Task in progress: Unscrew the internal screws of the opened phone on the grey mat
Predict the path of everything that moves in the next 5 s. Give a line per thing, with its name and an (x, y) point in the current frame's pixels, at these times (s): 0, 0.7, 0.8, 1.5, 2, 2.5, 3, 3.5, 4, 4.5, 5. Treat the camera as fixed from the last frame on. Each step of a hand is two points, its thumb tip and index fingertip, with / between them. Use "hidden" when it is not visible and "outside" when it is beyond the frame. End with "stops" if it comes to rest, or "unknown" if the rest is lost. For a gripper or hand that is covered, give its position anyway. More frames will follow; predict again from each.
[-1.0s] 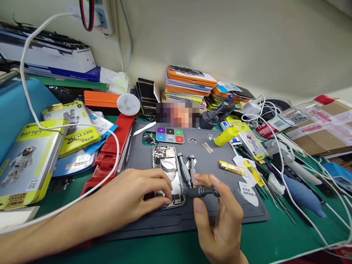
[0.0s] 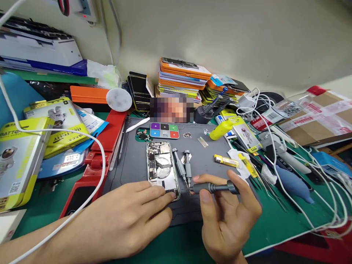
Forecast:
grey precision screwdriver: (211, 188) (198, 184) (197, 183) (195, 186) (195, 184) (210, 188) (204, 191) (204, 189) stops
left hand: (169, 220)/(171, 213) (167, 211)/(165, 214) (167, 212)/(165, 216) (167, 213)/(167, 215) (169, 213)/(170, 214) (169, 183)/(166, 191) (168, 185)/(168, 196) (168, 184)/(168, 195) (170, 182)/(171, 192) (169, 189)/(168, 195) (169, 188)/(169, 194)
right hand: (203, 190)/(230, 172) (192, 189)/(211, 167) (192, 188)/(211, 167) (199, 190)/(202, 171) (199, 189)/(200, 171) (209, 186)/(231, 163) (197, 189)/(221, 175) (201, 187)/(222, 169) stops

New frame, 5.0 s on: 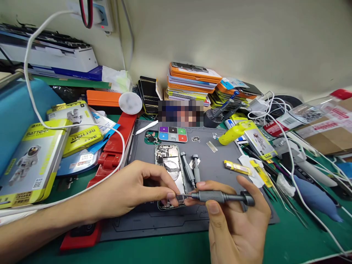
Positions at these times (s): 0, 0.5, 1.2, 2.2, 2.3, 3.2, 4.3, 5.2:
grey precision screwdriver: (216, 197) (214, 196) (214, 193) (209, 194) (209, 194) (199, 193) (180, 193) (183, 195)
left hand: (178, 194)/(178, 200) (178, 195)/(178, 201) (179, 196)/(179, 202) (179, 203)/(178, 208) (179, 204)/(178, 209) (164, 149)/(166, 165) (164, 149)/(160, 171) (165, 154)/(153, 180)
right hand: (214, 195)/(238, 178) (215, 194)/(233, 175) (220, 189)/(231, 165) (215, 192)/(226, 168) (214, 192)/(225, 168) (189, 198)/(214, 180) (192, 208)/(193, 183) (195, 204)/(190, 183)

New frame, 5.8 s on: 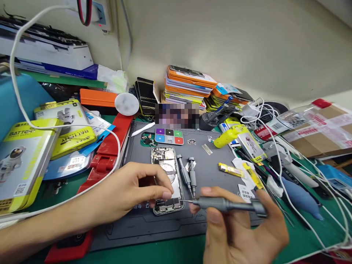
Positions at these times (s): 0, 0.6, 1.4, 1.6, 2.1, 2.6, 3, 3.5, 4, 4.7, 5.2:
grey precision screwdriver: (224, 205) (210, 199) (206, 194) (206, 194) (202, 189) (203, 190) (204, 192) (204, 191) (225, 204) (195, 202) (192, 207)
left hand: (174, 191)/(169, 197) (172, 203)/(176, 209) (173, 202)/(175, 210) (173, 201)/(175, 208) (174, 206)/(176, 208) (176, 206)/(173, 210) (175, 204)/(173, 210) (174, 204)/(173, 210) (170, 172)/(167, 188) (168, 168)/(157, 191) (165, 176)/(156, 193)
right hand: (211, 202)/(251, 190) (211, 198)/(235, 177) (209, 194)/(224, 171) (210, 193)/(224, 170) (208, 189)/(218, 165) (207, 190)/(217, 167) (208, 191)/(220, 171) (206, 192)/(219, 170) (219, 200)/(247, 176) (188, 207)/(205, 188) (199, 213)/(204, 197)

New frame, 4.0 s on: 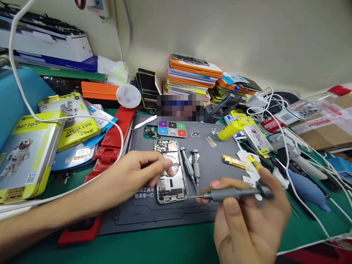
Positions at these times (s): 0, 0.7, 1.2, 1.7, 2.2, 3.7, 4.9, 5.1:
grey precision screwdriver: (231, 194) (201, 193) (197, 196) (194, 194) (192, 199) (205, 158) hidden hidden
grey precision screwdriver: (196, 168) (196, 168) (196, 168) (196, 168) (196, 168) (196, 168) (185, 152) (177, 164)
left hand: (174, 163)/(171, 179) (172, 159)/(162, 182) (169, 167)/(161, 184) (170, 157)/(161, 178) (164, 141)/(158, 167) (162, 145)/(161, 173) (143, 130)/(145, 146) (146, 131)/(149, 148)
right hand: (225, 191)/(255, 166) (192, 197)/(211, 178) (204, 203)/(210, 186) (204, 203)/(207, 186) (209, 205)/(208, 184) (207, 159)/(202, 151) (186, 150)/(198, 126) (176, 170)/(187, 147)

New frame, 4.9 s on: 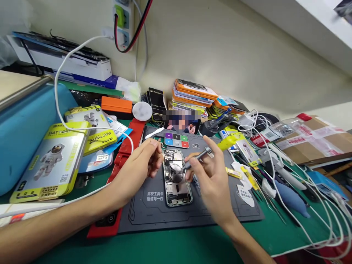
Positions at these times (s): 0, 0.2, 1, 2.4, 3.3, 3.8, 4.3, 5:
grey precision screwdriver: (194, 161) (190, 171) (180, 179) (193, 171) (186, 174) (189, 173) (199, 171) (186, 182)
left hand: (158, 141)/(160, 155) (161, 142)/(163, 157) (167, 148)/(167, 164) (177, 157)/(175, 170) (174, 155)/(158, 174) (178, 161)/(172, 172) (183, 176)/(177, 185) (168, 147)/(158, 166)
right hand: (193, 159)/(202, 140) (185, 176)/(196, 156) (174, 186)/(183, 164) (190, 174)/(202, 153) (184, 181)/(189, 162) (186, 178)/(198, 155) (202, 173)/(216, 154) (181, 190)/(192, 167)

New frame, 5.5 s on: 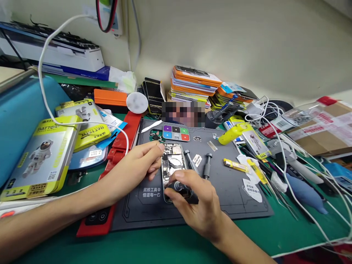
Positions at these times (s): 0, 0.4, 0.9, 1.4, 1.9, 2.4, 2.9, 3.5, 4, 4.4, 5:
grey precision screwdriver: (178, 187) (181, 183) (201, 167) (187, 177) (186, 178) (183, 181) (192, 176) (182, 164) (177, 165) (172, 167) (177, 170)
left hand: (170, 145)/(155, 163) (168, 144)/(159, 162) (177, 174)/(175, 184) (175, 153)/(171, 166) (177, 157)/(170, 168) (178, 154)/(170, 169) (176, 157)/(169, 169) (164, 143)/(161, 158) (167, 144)/(164, 160) (168, 145)/(164, 162) (171, 143)/(164, 166)
right hand: (173, 191)/(176, 172) (180, 195)/(180, 170) (199, 168)/(220, 147) (181, 184)/(192, 162) (177, 185)/(184, 167) (185, 189)/(186, 164) (189, 180)/(202, 157) (177, 168)/(188, 146) (173, 171)/(181, 148) (175, 179)/(177, 150) (183, 175)/(180, 152)

